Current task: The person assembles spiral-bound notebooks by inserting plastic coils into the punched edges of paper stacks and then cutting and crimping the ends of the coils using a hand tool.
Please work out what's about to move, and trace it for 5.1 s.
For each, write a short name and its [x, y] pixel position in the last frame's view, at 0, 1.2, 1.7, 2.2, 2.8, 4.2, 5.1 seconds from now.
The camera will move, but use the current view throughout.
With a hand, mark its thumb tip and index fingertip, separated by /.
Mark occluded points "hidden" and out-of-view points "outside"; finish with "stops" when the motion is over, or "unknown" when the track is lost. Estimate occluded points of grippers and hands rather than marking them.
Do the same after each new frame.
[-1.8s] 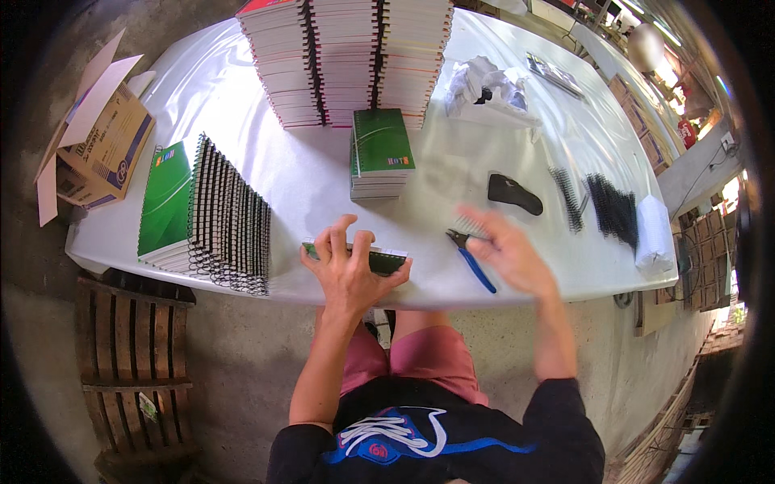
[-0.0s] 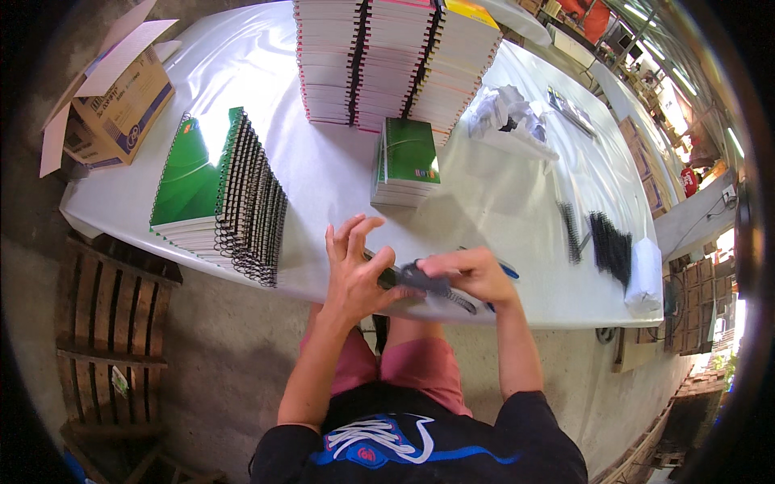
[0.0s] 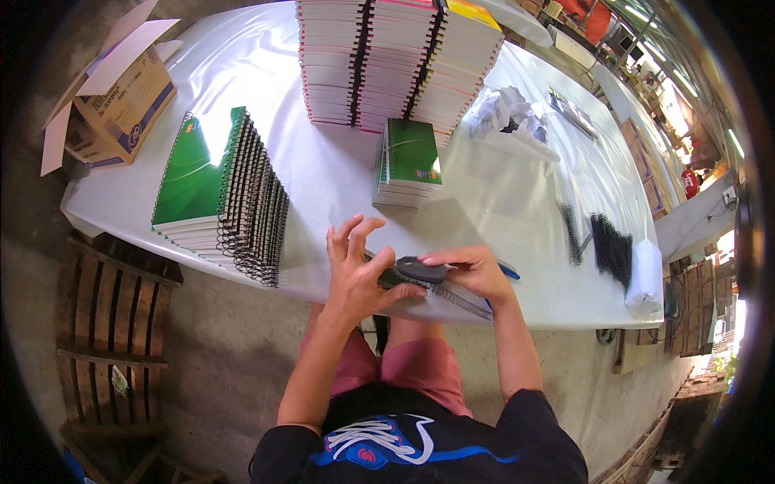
blue-handled cutting pliers: [506, 270] [506, 270] [506, 270] [465, 303] [438, 331] [503, 269] [503, 269]
black rubber pad: [421, 270] [389, 252] [501, 207] [508, 211] stops
green notebook: [390, 276] [384, 262] [397, 274] [396, 252] [394, 232] [203, 151] [192, 165]
black spiral coil: [460, 301] [427, 279] [409, 264] [412, 239] [411, 232] [170, 155] [164, 164]
left hand: [420, 292]/[385, 266] [408, 277]/[358, 230] [379, 243]/[363, 243] [392, 263]/[378, 249] [397, 270]/[383, 266] [162, 198]/[172, 174] [171, 363]/[123, 350]
right hand: [447, 282]/[441, 273] [421, 263]/[398, 252] [504, 231]/[504, 204] [443, 310]/[459, 270] [416, 343]/[413, 298] [233, 114]/[254, 86] [435, 164]/[451, 172]

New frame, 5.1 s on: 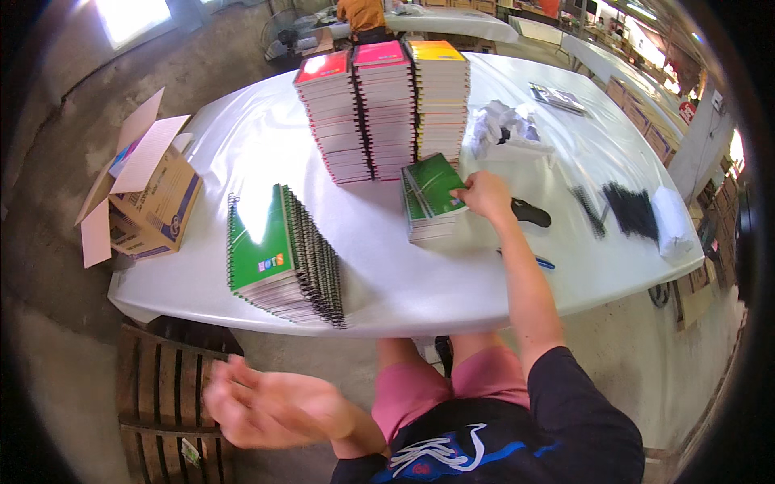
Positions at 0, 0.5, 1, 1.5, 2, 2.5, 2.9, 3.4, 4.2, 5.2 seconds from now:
black rubber pad: [529, 213] [529, 213] [529, 213] [529, 213] [529, 213] [529, 213] [519, 211] [486, 274] [454, 278] [529, 202]
green notebook: [437, 184] [429, 224] [429, 292] [429, 290] [432, 287] [435, 286] [437, 286] [443, 291] [437, 289] [445, 290]
black spiral coil: hidden hidden [578, 200] [556, 224] [492, 275] [496, 277] [500, 294] [511, 297] [486, 294] [452, 275]
left hand: [275, 386]/[229, 383] [425, 237]/[423, 227] [454, 300]/[432, 285] [464, 288]/[441, 283] [469, 287]/[450, 276] [467, 292]/[446, 276] [467, 296]/[441, 277] [471, 300]/[437, 281] [463, 296]/[416, 266] [420, 271]/[411, 271]
right hand: [452, 192]/[467, 194] [474, 254]/[473, 229] [584, 214]/[590, 197] [553, 234]/[543, 203] [481, 278]/[474, 270] [488, 276]/[479, 268] [529, 219]/[518, 204] [496, 286]/[476, 277] [478, 276]/[459, 268] [535, 236]/[537, 213]

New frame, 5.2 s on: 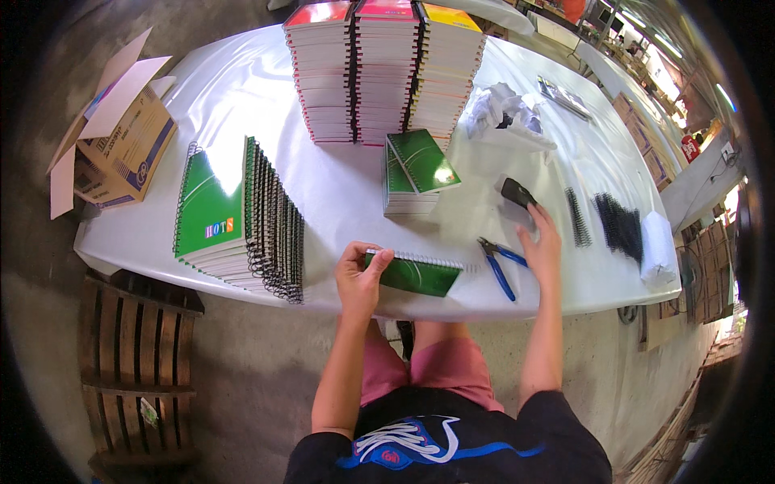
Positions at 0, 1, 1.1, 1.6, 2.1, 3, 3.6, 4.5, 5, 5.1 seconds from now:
blue-handled cutting pliers: [499, 260] [421, 312] [415, 306] [517, 259] stops
green notebook: [414, 275] [403, 236] [402, 234] [425, 246] [275, 103] [205, 198] stops
green notebook: [424, 161] [424, 161] [424, 161] [424, 161] [424, 161] [424, 161] [433, 210] [392, 263] stops
black spiral coil: [424, 259] [411, 232] [410, 231] [422, 231] [332, 220] [176, 204] [176, 204] hidden hidden hidden
black spiral coil: hidden hidden hidden hidden hidden hidden hidden [520, 221] [460, 256] [459, 257]
left hand: [389, 250]/[379, 249] [392, 268]/[386, 255] [391, 264]/[380, 252] [374, 279]/[334, 264] [159, 269]/[142, 247] [179, 262]/[158, 239] [411, 244]/[391, 218] [435, 264]/[410, 256] stops
right hand: [518, 231]/[524, 207] [429, 309]/[410, 290] [433, 308]/[421, 281] [469, 261]/[484, 214] [240, 54]/[220, 24] [297, 121]/[304, 96] [446, 235]/[462, 212] [537, 233]/[526, 200] [460, 254]/[450, 247] [458, 254]/[447, 248]

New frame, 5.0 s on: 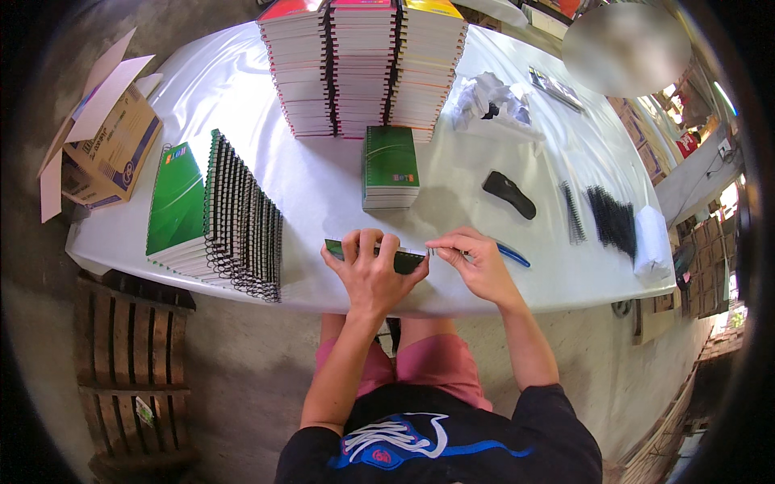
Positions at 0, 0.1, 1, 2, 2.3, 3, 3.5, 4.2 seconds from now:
blue-handled cutting pliers: [509, 253] [509, 253] [509, 253] [509, 253] [509, 253] [509, 253] [430, 292] [404, 320]
black rubber pad: [510, 194] [510, 194] [508, 188] [417, 273] [404, 239] [487, 201] stops
green notebook: [377, 257] [378, 256] [393, 259] [389, 267] [405, 270] [408, 271] [384, 242] [373, 232]
black spiral coil: [443, 252] [442, 253] [458, 264] [467, 299] [429, 268] [419, 259] [395, 230] [387, 234]
left hand: [418, 258]/[394, 248] [418, 259]/[394, 247] [418, 268]/[387, 245] [421, 283]/[387, 255] [421, 277]/[362, 237] [388, 255]/[373, 250] [378, 261]/[360, 248] [378, 269]/[364, 268]
right hand: [443, 250]/[432, 243] [441, 250]/[430, 243] [518, 206]/[514, 181] [453, 264]/[437, 256] [441, 253]/[421, 239] [500, 241]/[509, 210] [423, 313]/[426, 273] [411, 332]/[395, 296]

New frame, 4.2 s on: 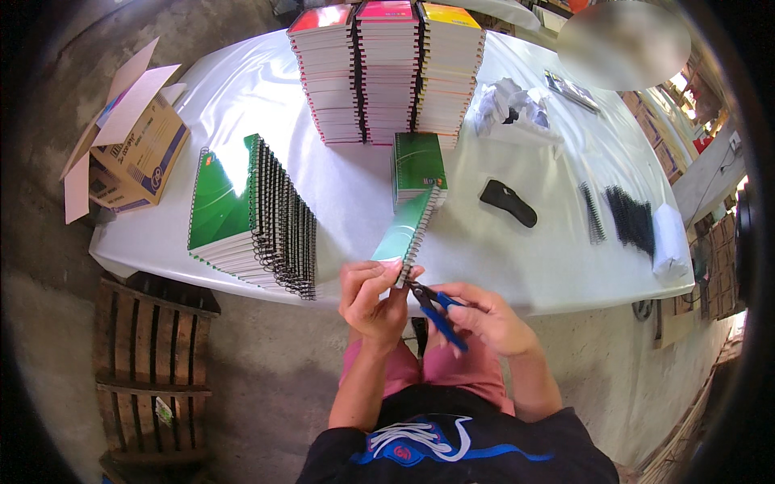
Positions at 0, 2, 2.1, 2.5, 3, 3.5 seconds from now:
blue-handled cutting pliers: [438, 310] [510, 240] stops
green notebook: [406, 232] [218, 192] stops
green notebook: [420, 161] [427, 163] [431, 160] [395, 214] [409, 278] [404, 271]
black spiral coil: [419, 234] [189, 197] stops
black spiral coil: hidden hidden hidden hidden [584, 204] [474, 262]
left hand: [410, 268]/[398, 265] [299, 425]/[229, 403] [342, 413]/[275, 397] [380, 222]/[378, 208] [440, 283]/[414, 270] [444, 274]/[421, 265]
right hand: [443, 325]/[427, 292] [433, 168]/[448, 172] [436, 167]/[452, 171] [430, 247]/[437, 215] [592, 208]/[593, 187] [470, 268]/[459, 252]

